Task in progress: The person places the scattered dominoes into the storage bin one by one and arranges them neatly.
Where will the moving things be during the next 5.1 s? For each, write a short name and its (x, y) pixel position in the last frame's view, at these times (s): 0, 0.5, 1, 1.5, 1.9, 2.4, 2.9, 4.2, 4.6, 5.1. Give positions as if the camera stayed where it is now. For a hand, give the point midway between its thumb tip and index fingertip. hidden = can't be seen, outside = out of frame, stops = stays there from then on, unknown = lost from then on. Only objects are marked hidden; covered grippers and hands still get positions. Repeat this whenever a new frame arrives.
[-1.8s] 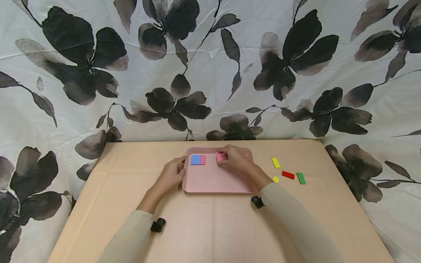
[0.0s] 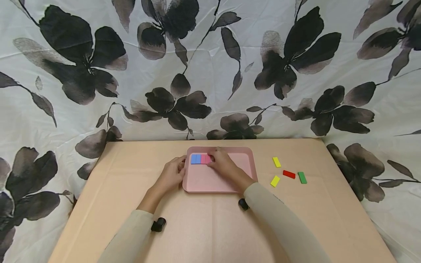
right hand: (206, 161) (207, 159) (207, 159) (207, 162) (210, 161) (231, 166) (262, 172) (275, 184) (275, 184) (270, 182)

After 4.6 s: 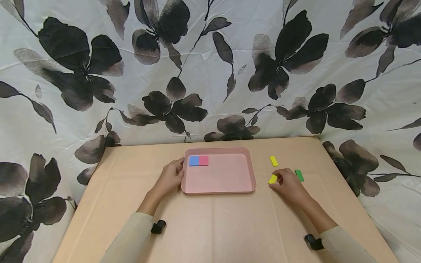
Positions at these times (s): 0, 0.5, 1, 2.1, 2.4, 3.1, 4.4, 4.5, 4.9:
yellow domino: (273, 179) (267, 178) (254, 170) (217, 159) (214, 161) (210, 162) stops
right hand: (271, 182) (266, 180) (252, 173) (215, 161) (212, 164) (209, 165) stops

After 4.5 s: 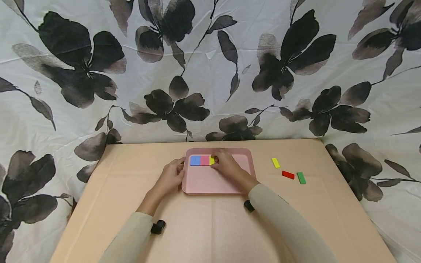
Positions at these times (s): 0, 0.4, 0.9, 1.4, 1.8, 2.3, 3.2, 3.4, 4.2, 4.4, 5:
yellow domino: (276, 163) (276, 163) (276, 163) (276, 163) (276, 163) (275, 162) (275, 160) (275, 160) (274, 161) (275, 161) (267, 156)
right hand: (210, 163) (210, 164) (210, 164) (213, 162) (226, 158) (253, 154) (274, 159) (274, 160) (274, 161) (273, 161) (266, 158)

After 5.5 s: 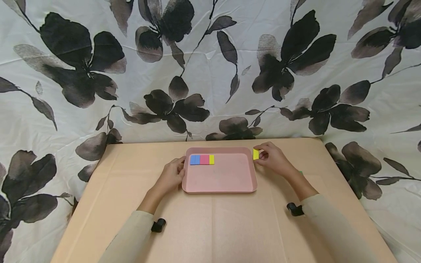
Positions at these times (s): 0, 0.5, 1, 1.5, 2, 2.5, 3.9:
yellow domino: (256, 154) (243, 153) (231, 154) (223, 158) (219, 160) stops
right hand: (254, 156) (241, 154) (229, 156) (221, 161) (217, 163) stops

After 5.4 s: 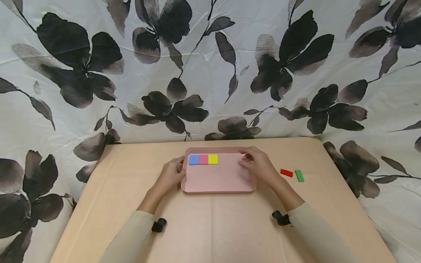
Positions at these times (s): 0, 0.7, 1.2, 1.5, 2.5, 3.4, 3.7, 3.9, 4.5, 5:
red domino: (286, 172) (286, 172) (286, 172) (285, 172) (281, 177) (266, 170) (259, 164) (253, 163) (234, 159) (225, 160)
right hand: (238, 158) (276, 167) (282, 172) (283, 173) (280, 179) (265, 171) (256, 166) (250, 165) (231, 161) (223, 161)

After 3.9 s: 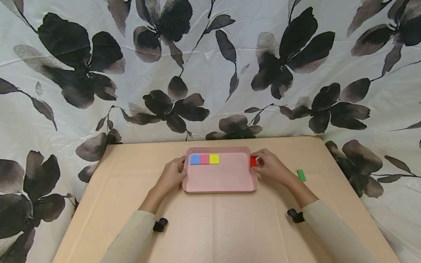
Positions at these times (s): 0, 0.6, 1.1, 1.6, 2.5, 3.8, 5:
red domino: (253, 161) (235, 158) (226, 158) (224, 160) (222, 159) stops
right hand: (251, 164) (232, 159) (224, 160) (220, 162) (220, 162) (219, 160) (223, 157)

